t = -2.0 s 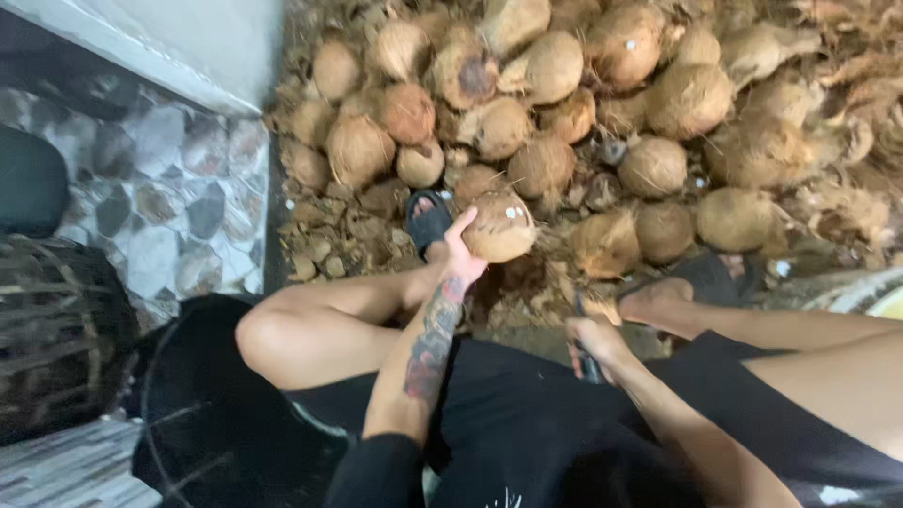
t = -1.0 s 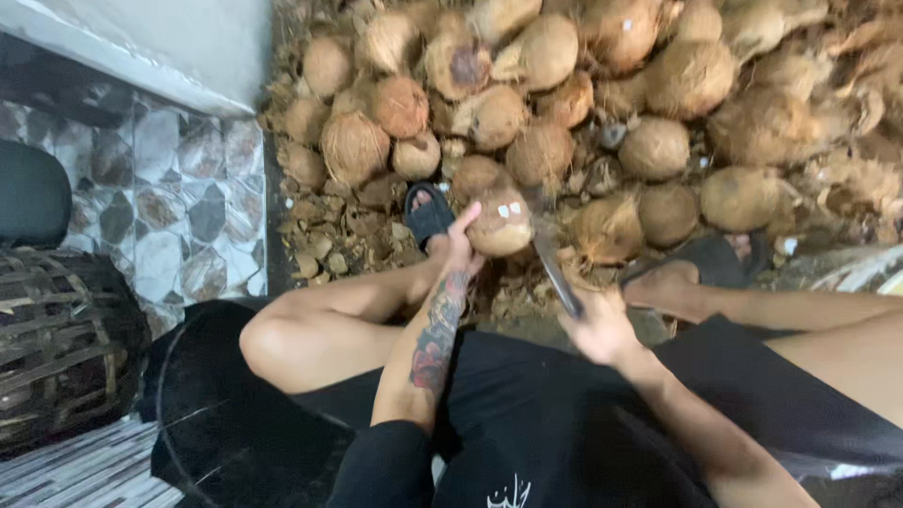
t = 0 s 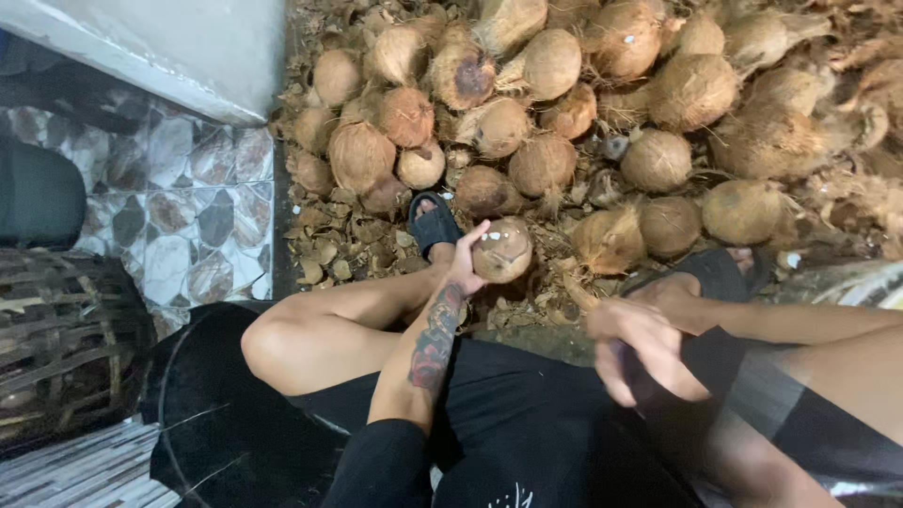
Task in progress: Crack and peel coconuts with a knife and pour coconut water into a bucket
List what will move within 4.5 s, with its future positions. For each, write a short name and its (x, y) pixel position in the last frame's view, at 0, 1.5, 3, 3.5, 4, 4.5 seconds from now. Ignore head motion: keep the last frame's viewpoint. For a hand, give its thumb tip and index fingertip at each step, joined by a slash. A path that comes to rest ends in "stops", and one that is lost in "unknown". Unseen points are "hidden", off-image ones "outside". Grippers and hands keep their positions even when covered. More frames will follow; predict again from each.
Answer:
brown dehusked coconut: (501, 251) (500, 227) (507, 239) stops
curved black-handled knife: (705, 409) (555, 308) (658, 417) (698, 420) (683, 383) (657, 295)
left hand: (492, 224)/(503, 232) (475, 203)/(505, 201) (495, 210)/(507, 220) (476, 201)/(497, 205) (491, 209)/(508, 221) (494, 209)/(511, 221)
right hand: (585, 348)/(584, 346) (572, 380)/(585, 385) (572, 345)/(572, 333) (568, 347)/(576, 350) (582, 335)/(587, 343) (588, 343)/(591, 346)

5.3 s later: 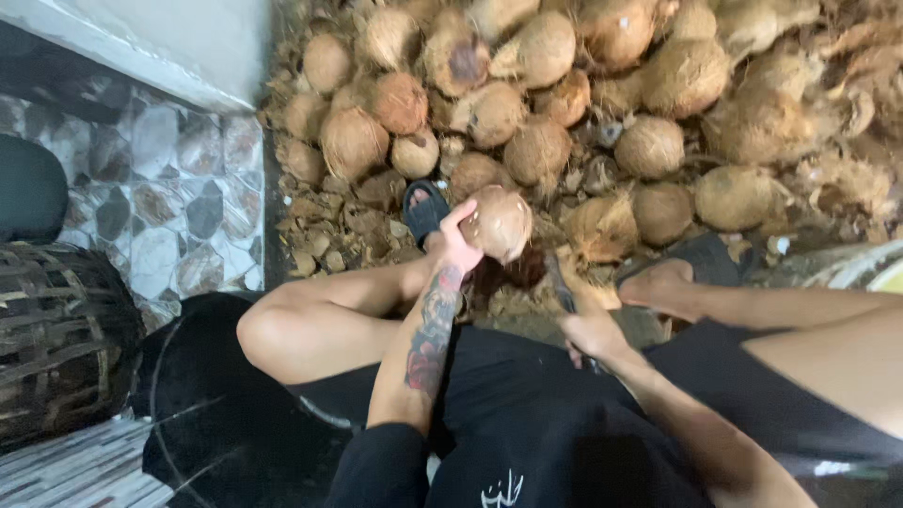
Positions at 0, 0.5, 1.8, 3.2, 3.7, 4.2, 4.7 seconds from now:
curved black-handled knife: (564, 294) (558, 263) (592, 282) (578, 278) (548, 262) (590, 297) (677, 342)
right hand: (562, 326)/(569, 333) (563, 298)/(565, 306) (581, 316)/(586, 339) (580, 325)/(588, 344) (573, 313)/(570, 301) (552, 304)/(564, 303) (569, 319)/(573, 309)

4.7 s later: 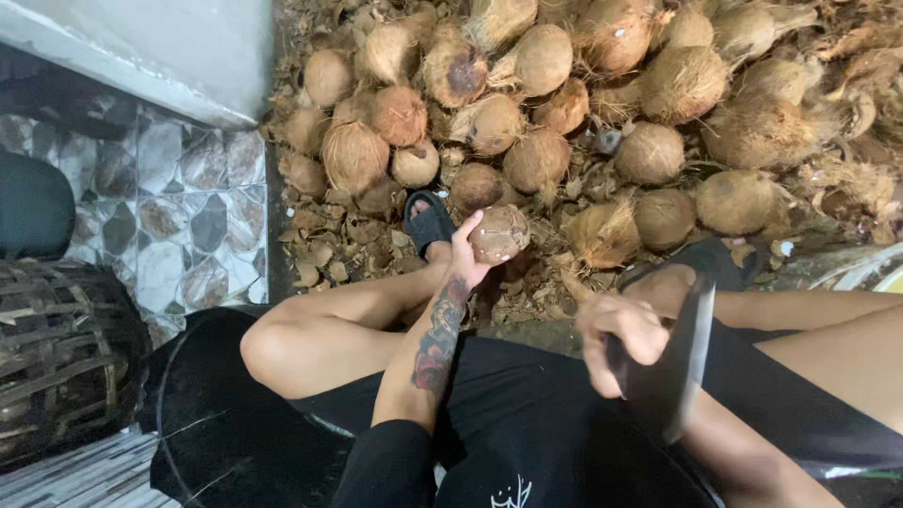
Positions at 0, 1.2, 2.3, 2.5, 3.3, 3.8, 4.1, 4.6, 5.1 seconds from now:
brown dehusked coconut: (499, 234) (496, 235) (497, 220) (507, 225) (512, 231) (515, 220) (523, 235) (529, 211) (526, 200)
curved black-handled knife: (677, 360) (556, 277) (558, 256) (597, 186) (640, 272) (665, 272) (583, 270) (705, 206) (614, 223)
left hand: (484, 212)/(497, 214) (478, 215)/(499, 221) (473, 214)/(493, 200) (475, 208)/(494, 207) (498, 206)/(520, 214) (495, 201)/(521, 209) (506, 205)/(524, 210) (517, 188)/(529, 186) (518, 182)/(513, 168)
right hand: (569, 336)/(573, 326) (583, 337)/(588, 334) (531, 323)/(542, 319) (547, 298)/(561, 288) (598, 314)/(607, 318) (602, 314)/(607, 320) (585, 309)/(600, 330) (607, 307)/(616, 307) (617, 294)/(621, 303)

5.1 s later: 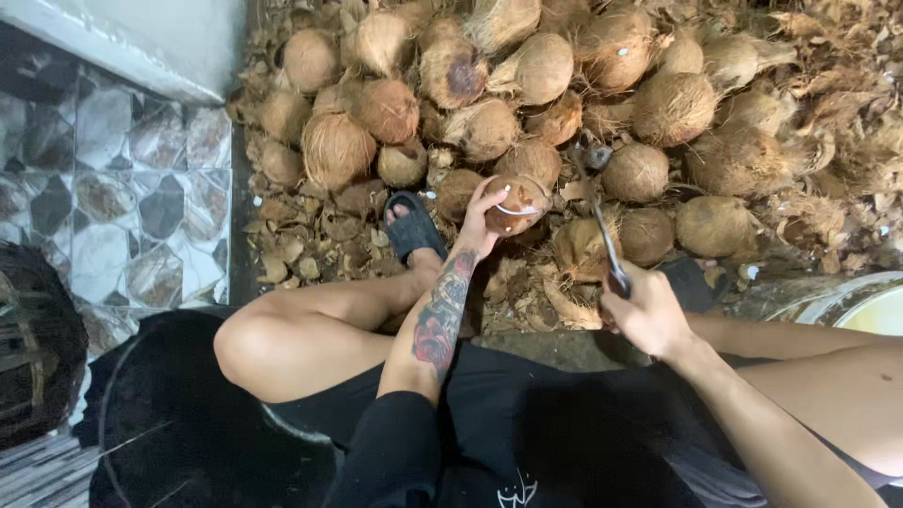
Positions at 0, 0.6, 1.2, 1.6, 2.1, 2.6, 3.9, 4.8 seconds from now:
brown dehusked coconut: (515, 205) (516, 207) outside outside outside outside outside (491, 207)
curved black-handled knife: (605, 237) (601, 239) outside outside outside outside outside (560, 293)
left hand: (509, 186)/(504, 170) (507, 184)/(509, 170) outside outside outside outside outside (483, 165)/(487, 179)
right hand: (604, 309)/(607, 317) (596, 301)/(602, 319) outside outside outside outside outside (600, 322)/(610, 306)

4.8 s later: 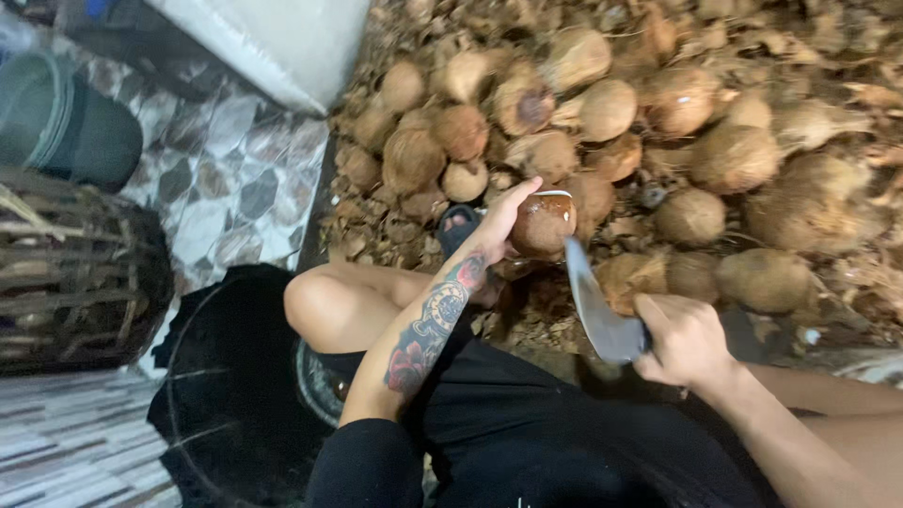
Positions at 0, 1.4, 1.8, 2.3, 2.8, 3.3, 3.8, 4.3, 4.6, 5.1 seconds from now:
brown dehusked coconut: (543, 224) (538, 231) (534, 236) (534, 247) (536, 256) (528, 251) (534, 233) (536, 238) (535, 236) (538, 243)
curved black-handled knife: (600, 313) (603, 284) (582, 296) (594, 325) (582, 326) (576, 317) (588, 341) (560, 325) (575, 296) (614, 229)
left hand: (541, 183)/(543, 201) (521, 204)/(538, 209) (520, 206)/(536, 215) (522, 215)/(537, 226) (529, 224)/(547, 240) (512, 217)/(534, 230) (509, 207)/(545, 224) (519, 209)/(539, 228) (514, 210)/(536, 233) (537, 218)/(522, 241)
right hand: (637, 347)/(650, 333) (603, 330)/(614, 338) (605, 330)/(613, 329) (614, 335)/(615, 331) (611, 341)/(613, 336) (602, 339)/(611, 332) (599, 341)/(608, 339) (595, 344)/(594, 328) (596, 343)/(599, 327) (609, 292)/(624, 280)

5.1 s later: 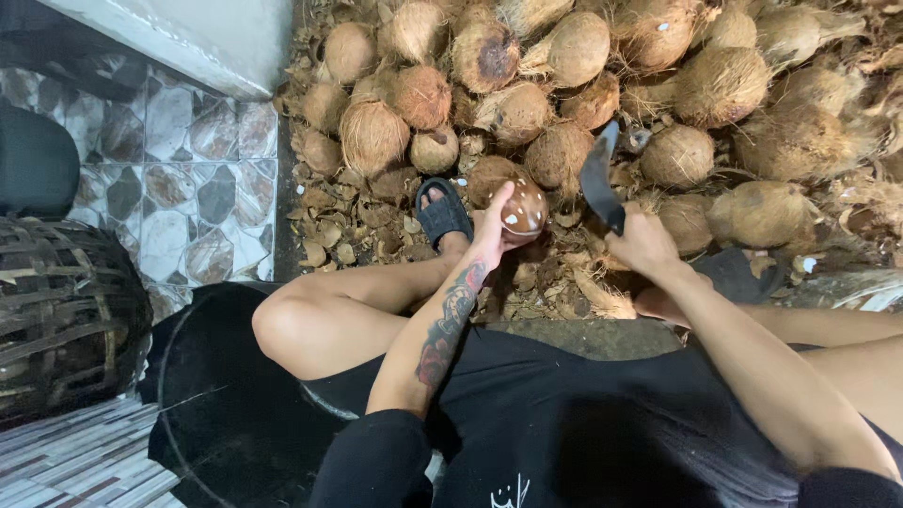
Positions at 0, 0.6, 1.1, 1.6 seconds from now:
brown dehusked coconut: (519, 209) (519, 226) (492, 197) (174, 255)
curved black-handled knife: (598, 181) (572, 168) (559, 145) hidden
left hand: (514, 184)/(502, 208) (526, 203)/(501, 219) (507, 166)/(479, 172) unknown
right hand: (600, 249)/(614, 233) (590, 216)/(600, 187) (546, 179)/(546, 159) (187, 216)/(179, 213)

